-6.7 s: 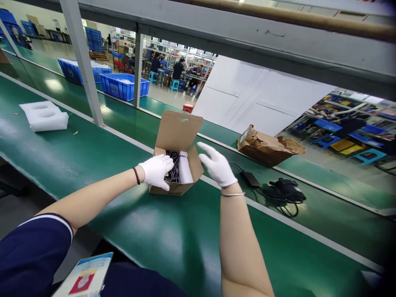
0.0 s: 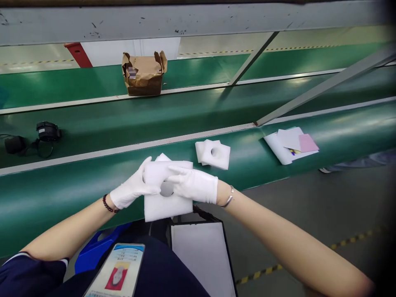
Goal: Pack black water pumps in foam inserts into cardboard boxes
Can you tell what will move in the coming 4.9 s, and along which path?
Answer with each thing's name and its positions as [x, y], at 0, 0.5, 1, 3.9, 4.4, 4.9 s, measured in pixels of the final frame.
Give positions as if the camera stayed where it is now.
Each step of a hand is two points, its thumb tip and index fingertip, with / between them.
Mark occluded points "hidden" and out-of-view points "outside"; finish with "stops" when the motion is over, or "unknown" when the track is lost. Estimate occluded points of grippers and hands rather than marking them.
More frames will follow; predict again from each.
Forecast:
stack of large white foam inserts: [168, 189] [174, 161] [189, 166] [167, 177] stops
stack of small white foam inserts: [213, 153] [213, 153] [213, 153] [219, 159] [218, 161] [218, 163]
left hand: [160, 187]/[147, 155] [173, 162]/[158, 149] [185, 162]/[187, 149] [215, 141]/[204, 139] [216, 142]/[201, 140] [218, 154]/[208, 154]
right hand: [178, 183]/[181, 192] [165, 180]/[166, 179] [173, 190]/[175, 163] [209, 165]/[214, 160] unknown

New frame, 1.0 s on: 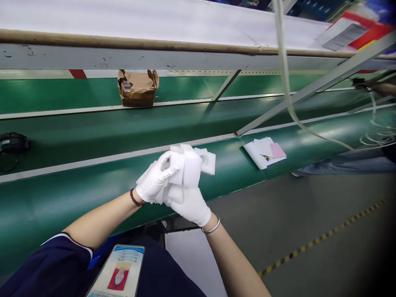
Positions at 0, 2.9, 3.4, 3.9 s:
stack of large white foam inserts: [181, 171] [160, 182] stops
stack of small white foam inserts: [207, 161] [206, 165] [206, 167] [206, 169]
left hand: [178, 166]/[179, 156] [202, 149]/[193, 147] [203, 150]/[191, 149] [205, 161]/[197, 161]
right hand: [168, 192]/[169, 168] [198, 171]/[202, 166] unknown

